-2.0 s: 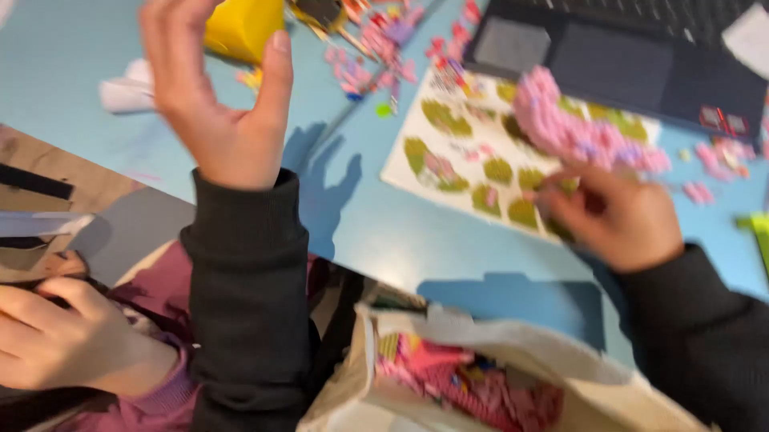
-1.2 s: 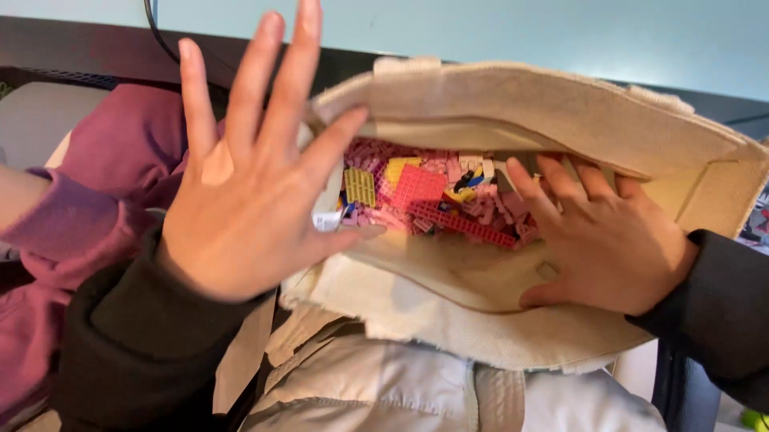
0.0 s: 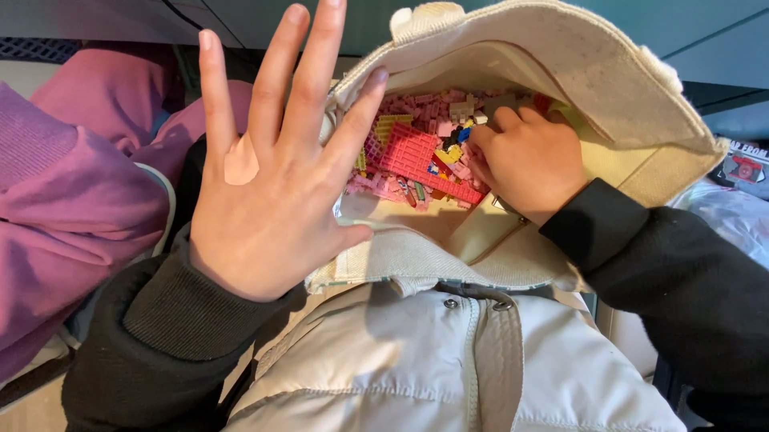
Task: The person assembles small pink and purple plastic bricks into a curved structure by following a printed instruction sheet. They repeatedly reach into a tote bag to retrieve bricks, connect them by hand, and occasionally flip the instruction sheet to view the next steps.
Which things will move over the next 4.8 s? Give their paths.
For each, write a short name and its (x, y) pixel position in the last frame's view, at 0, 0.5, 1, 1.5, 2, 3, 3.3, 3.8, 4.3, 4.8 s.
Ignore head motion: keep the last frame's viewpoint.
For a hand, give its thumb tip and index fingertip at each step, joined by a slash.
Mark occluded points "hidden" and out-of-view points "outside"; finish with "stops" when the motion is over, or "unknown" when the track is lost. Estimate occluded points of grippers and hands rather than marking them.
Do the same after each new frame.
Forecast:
cream canvas tote bag: (499, 150) (497, 158) (503, 159) (508, 159) (459, 169) (486, 101) stops
small pink brick: hidden hidden (442, 167) (455, 168) (582, 100) outside outside stops
left hand: (379, 226)/(380, 81) (374, 247)/(383, 86) (366, 244)/(384, 89) (362, 238)/(386, 94) (364, 126)/(368, 23) outside outside outside stops
right hand: (466, 152)/(486, 148) (475, 156)/(484, 157) (446, 172)/(446, 164) (467, 173)/(456, 160) (588, 128)/(587, 89) outside outside outside stops

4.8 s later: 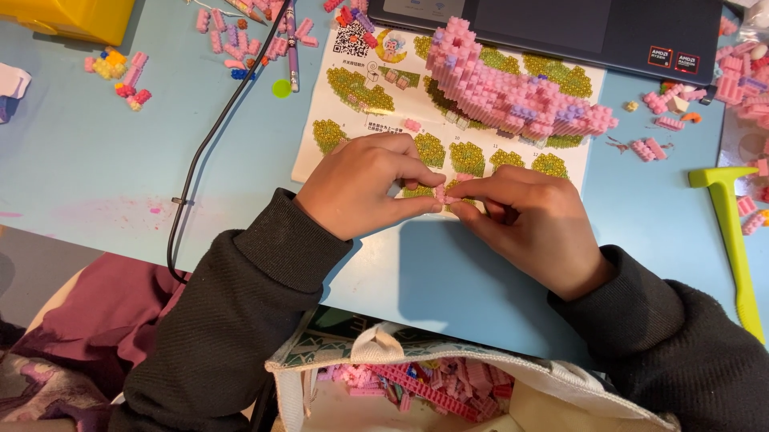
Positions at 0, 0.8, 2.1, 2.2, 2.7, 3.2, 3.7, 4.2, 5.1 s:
small pink brick: (451, 199) hidden (462, 210) (463, 209) (478, 204) (477, 206) (473, 207) stops
narrow pink brick: (440, 192) (438, 196) (451, 200) (451, 200) (468, 197) (467, 198) (463, 199) stops
small pink brick: (465, 178) (465, 178) (478, 184) (491, 188) (589, 179) hidden hidden hidden hidden
left hand: (440, 204)/(440, 182) (439, 206)/(439, 186) (449, 207)/(452, 191) (450, 208)/(451, 193) (460, 200)/(464, 187) (460, 204)/(466, 187) (457, 202)/(462, 190) (455, 206)/(458, 192) (462, 205)/(454, 188)
right hand: (454, 206)/(450, 194) (461, 220)/(444, 197) (497, 196)/(480, 175) (505, 194)/(494, 181) (598, 184)/(603, 179) (612, 176)/(620, 176) (587, 178)/(589, 178) (581, 180)/(587, 182) (574, 183)/(577, 186)

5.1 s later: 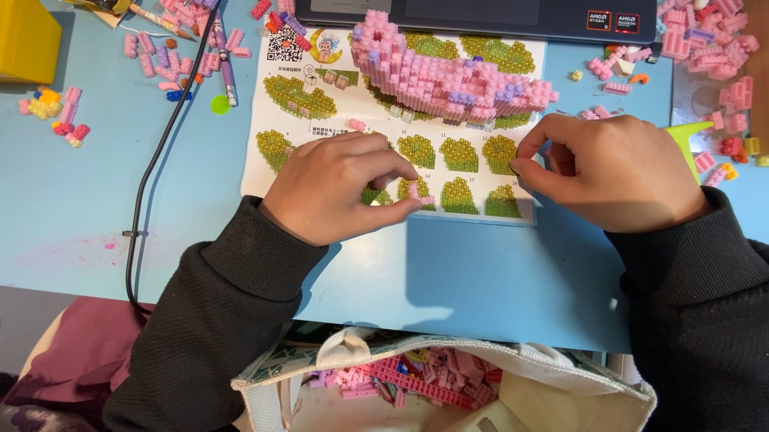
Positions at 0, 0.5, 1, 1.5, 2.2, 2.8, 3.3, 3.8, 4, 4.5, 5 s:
small pink brick: (427, 200) (427, 201) (469, 199) (473, 207) (470, 205) (465, 205) (462, 204) (468, 207) stops
narrow pink brick: (413, 191) (415, 192) (459, 190) (464, 198) stops
small pink brick: hidden hidden hidden hidden (553, 156) (554, 165) (552, 164) (482, 201) (481, 202) (481, 205) (538, 176)
left hand: (416, 199)/(408, 181) (414, 198)/(412, 184) (456, 195)/(454, 179) (457, 209)/(461, 187) (456, 207)/(460, 184) (451, 203)/(464, 181) (447, 205)/(469, 173) (456, 205)/(454, 186) (455, 205)/(455, 186) (453, 207)/(456, 185) (458, 205)/(464, 185)
right hand: (529, 160)/(533, 162) (514, 182)/(532, 176) (519, 191)/(529, 177) (542, 173)/(533, 171) (561, 160)/(558, 152) (559, 167)/(554, 161) (560, 167)/(558, 163) (489, 206)/(482, 199) (489, 209)/(481, 203) (487, 208)/(479, 202) (546, 182)/(541, 177)

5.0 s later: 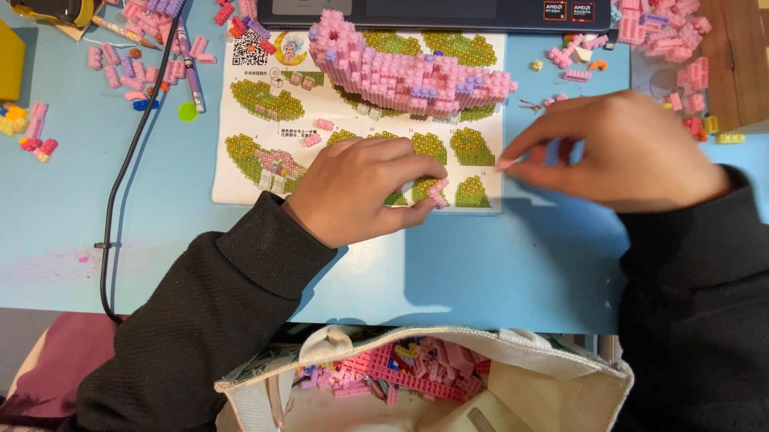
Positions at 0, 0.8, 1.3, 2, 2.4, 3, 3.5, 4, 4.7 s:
cream canvas tote bag: (427, 384) (427, 384) (430, 409) (449, 385) (457, 390) (456, 387) (451, 381) (449, 385) (447, 376)
narrow pink brick: (437, 187) (417, 190) (417, 190) hidden hidden hidden hidden hidden hidden
small pink brick: (506, 163) (543, 154) (543, 154) hidden hidden hidden hidden hidden hidden
left hand: (431, 196)/(437, 177) (368, 211)/(358, 187) outside outside/(358, 381) (271, 407)/(343, 385) (262, 406)/(336, 388) (275, 406)/(337, 393) (286, 416)/(340, 409) (294, 413)/(345, 394)
right hand: (515, 169)/(511, 164) (593, 175)/(608, 176) (445, 430)/(466, 424) (414, 423)/(398, 338) (413, 415)/(378, 385) (411, 372)/(399, 361) (400, 360)/(395, 327) (396, 357)/(413, 346) (368, 347)/(359, 329)

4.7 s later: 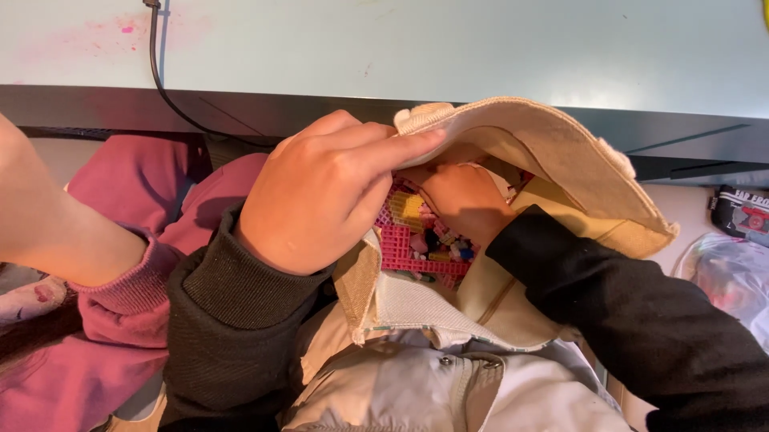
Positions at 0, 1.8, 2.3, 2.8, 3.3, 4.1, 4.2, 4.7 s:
left hand: (377, 162)/(436, 133) (359, 139)/(420, 115) (375, 149)/(427, 125) (372, 148)/(431, 128) (367, 148)/(428, 127) (366, 150)/(429, 133) (368, 147)/(429, 130) (368, 155)/(429, 140)
right hand: (418, 188)/(407, 176) (286, 30)/(303, 50) (418, 193)/(412, 182) (411, 170)/(419, 181) (396, 177)/(392, 175) (394, 173)/(404, 178) (393, 173)/(403, 180) (408, 192)/(412, 192)

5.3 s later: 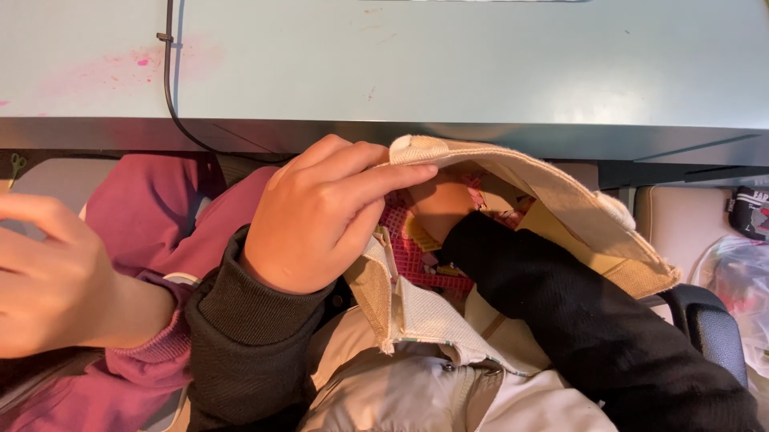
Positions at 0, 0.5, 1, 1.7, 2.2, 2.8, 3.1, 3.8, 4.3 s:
cream canvas tote bag: (499, 254) (497, 257) (497, 259) (504, 261) (498, 257) (506, 261) (507, 262) (480, 276) (479, 239)
small pink brick: hidden hidden hidden hidden hidden hidden hidden (527, 183) outside
left hand: (370, 177)/(427, 166) (366, 178)/(425, 164) (364, 182)/(423, 168) (369, 184)/(424, 176) (369, 180)/(426, 169) (365, 186)/(426, 180) (365, 185)/(426, 177) (467, 182)/(482, 112) outside
right hand: (417, 182)/(424, 165) (407, 181)/(411, 172) (411, 186)/(415, 187) (432, 191)/(423, 191) (431, 201)/(438, 210) (435, 207)/(436, 190) (434, 196)/(436, 189) (525, 197)/(544, 171) outside

